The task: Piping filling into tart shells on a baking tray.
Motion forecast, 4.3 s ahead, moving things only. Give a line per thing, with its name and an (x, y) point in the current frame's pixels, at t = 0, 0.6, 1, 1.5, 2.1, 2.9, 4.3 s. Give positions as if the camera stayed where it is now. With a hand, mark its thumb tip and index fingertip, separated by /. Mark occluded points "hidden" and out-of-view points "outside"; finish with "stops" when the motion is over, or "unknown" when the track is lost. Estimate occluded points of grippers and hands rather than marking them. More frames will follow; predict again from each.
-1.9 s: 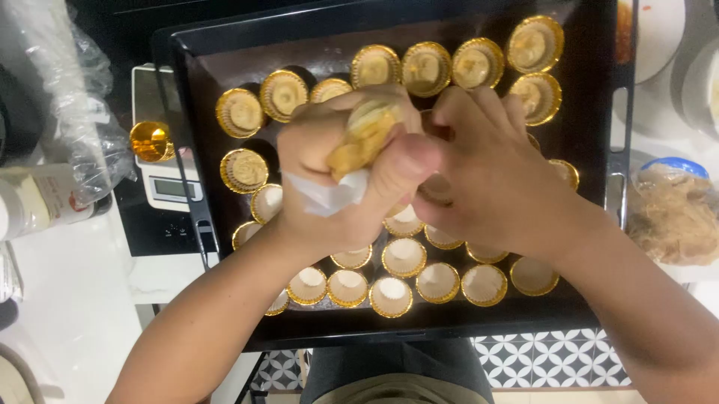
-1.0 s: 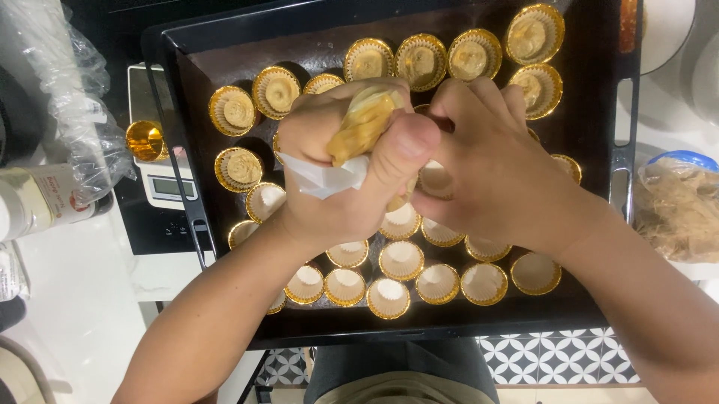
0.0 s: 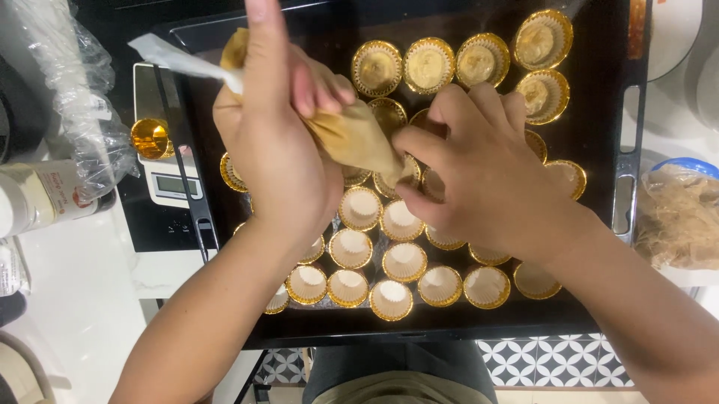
plastic piping bag of tan filling: (320, 121) (319, 123) (422, 145) (433, 139) (417, 137) (370, 118) (521, 90)
left hand: outside/(296, 109) outside/(300, 109) (503, 148)/(461, 177) (515, 148)/(460, 169) (490, 134)/(444, 166) outside/(344, 78) (618, 90)/(549, 136)
right hand: (402, 193)/(402, 155) (452, 194)/(440, 148) (457, 207)/(460, 161) (455, 209)/(450, 160) (456, 208)/(445, 158) (434, 202)/(442, 167) (495, 189)/(520, 148)

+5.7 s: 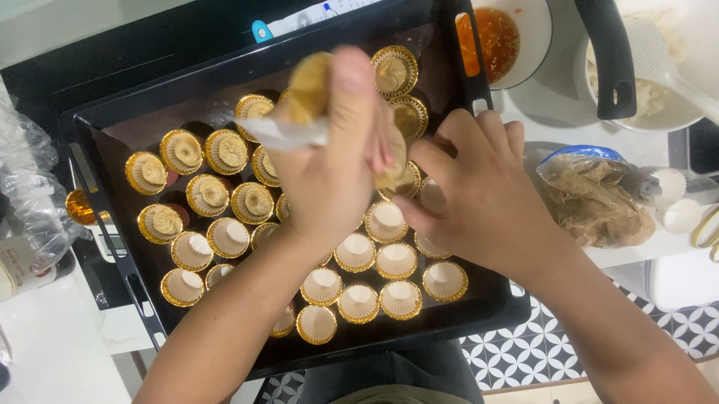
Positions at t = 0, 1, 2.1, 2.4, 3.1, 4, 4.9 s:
plastic piping bag of tan filling: (320, 101) (375, 113) (419, 141) (419, 136) (371, 137) hidden outside
left hand: (349, 48)/(366, 117) (421, 109)/(422, 172) (482, 142)/(457, 174) (483, 136)/(461, 169) (297, 3)/(328, 102) unknown
right hand: (401, 201)/(412, 163) (455, 225)/(457, 163) (453, 227)/(464, 180) (452, 228)/(463, 181) (446, 229)/(452, 179) outside unknown

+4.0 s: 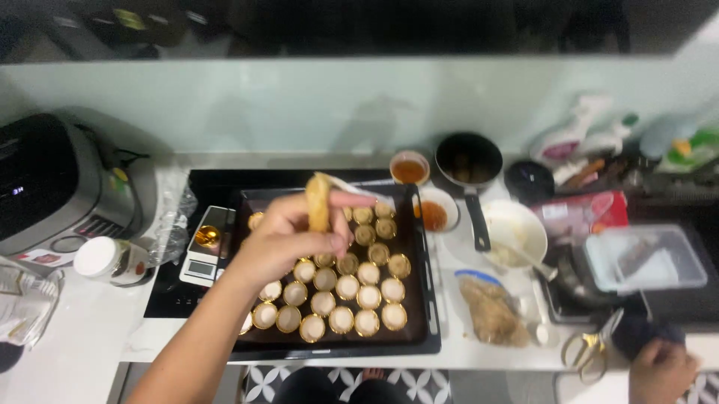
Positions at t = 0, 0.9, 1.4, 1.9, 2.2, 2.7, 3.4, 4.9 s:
plastic piping bag of tan filling: (319, 211) (334, 214) (325, 208) (348, 243) (342, 258) (320, 224) (261, 223) (275, 231)
left hand: (340, 239)/(366, 199) (350, 217)/(348, 248) (334, 208)/(337, 238) (354, 260)/(355, 244) (354, 281)/(346, 267) (328, 256)/(365, 224) (272, 202)/(280, 201) (288, 224)/(285, 248)
right hand: (654, 342)/(657, 353) (374, 122)/(357, 187) (378, 107)/(360, 184) (477, 121)/(446, 199) (514, 121)/(474, 217) (391, 125)/(390, 153) (329, 224)/(334, 219) (298, 273)/(301, 248)

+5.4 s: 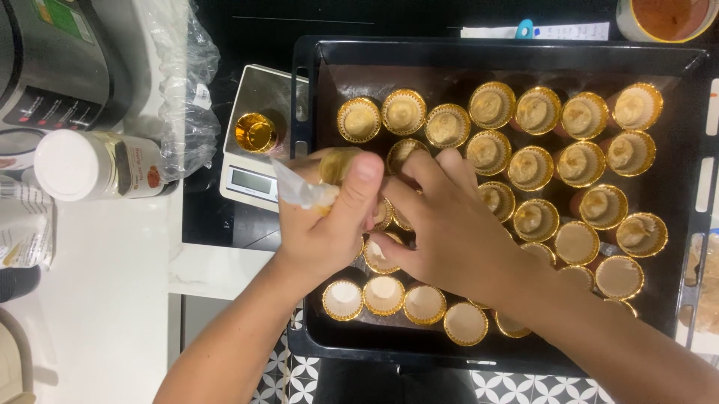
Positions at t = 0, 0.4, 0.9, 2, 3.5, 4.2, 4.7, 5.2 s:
plastic piping bag of tan filling: (335, 174) (305, 183) (292, 181) (401, 177) (375, 181) (390, 170) (429, 200) (433, 200)
left hand: (374, 163)/(366, 213) (294, 107)/(313, 178) (227, 95)/(264, 165) (447, 179)/(411, 213) (436, 172)/(408, 196) (425, 164)/(416, 204) (484, 211)/(444, 217) (487, 207)/(449, 213)
right hand: (376, 243)/(380, 195) (371, 235)/(373, 197) (371, 232)/(375, 196) (408, 234)/(413, 190) (400, 230)/(418, 201) (451, 244)/(457, 199) (437, 251)/(455, 212) (440, 253)/(449, 213)

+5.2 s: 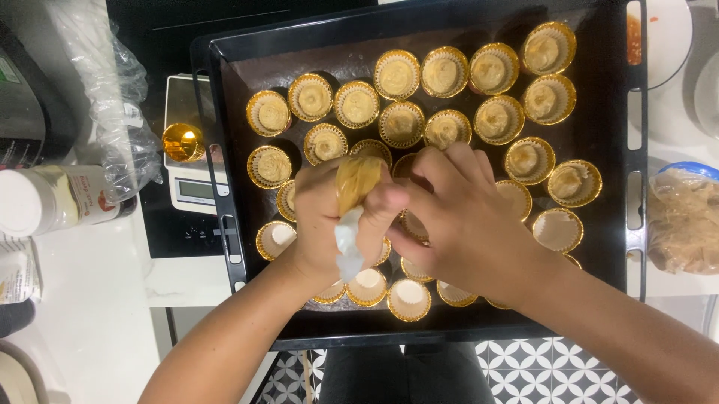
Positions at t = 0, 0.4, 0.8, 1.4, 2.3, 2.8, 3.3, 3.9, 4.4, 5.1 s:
plastic piping bag of tan filling: (356, 189) (355, 187) (321, 177) (293, 181) (412, 190) (411, 196) (407, 200) (329, 171) hidden hidden
left hand: (409, 188)/(382, 198) (409, 185)/(380, 199) (369, 156)/(360, 199) (175, 81)/(275, 155) (467, 200)/(434, 204) (465, 205)/(445, 210) (463, 209)/(436, 212) (269, 94)/(319, 143) outside unknown
right hand: (394, 238)/(393, 196) (388, 230)/(390, 190) (381, 226)/(385, 184) (433, 228)/(432, 183) (433, 238)/(437, 201) (431, 242)/(436, 205) (428, 242)/(429, 202) (427, 237)/(427, 195) unknown

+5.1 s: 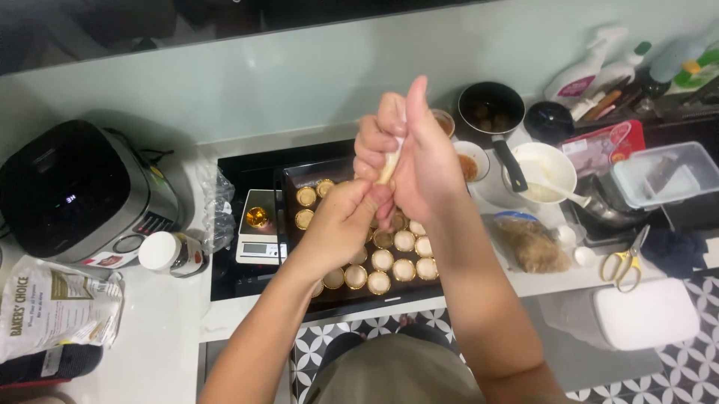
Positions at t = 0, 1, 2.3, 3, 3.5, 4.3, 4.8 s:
plastic piping bag of tan filling: (384, 177) (378, 205) (350, 190) (339, 188) (346, 205) (347, 214) (346, 214)
left hand: (386, 187)/(383, 217) (370, 221)/(377, 221) (372, 173)/(392, 201) (354, 165)/(376, 189) (358, 183)/(370, 217) (363, 189)/(370, 219) (363, 191)/(371, 219)
right hand: (426, 79)/(403, 135) (442, 73)/(447, 136) (452, 150)/(440, 151) (410, 213)/(406, 202) (388, 235)/(386, 214) stops

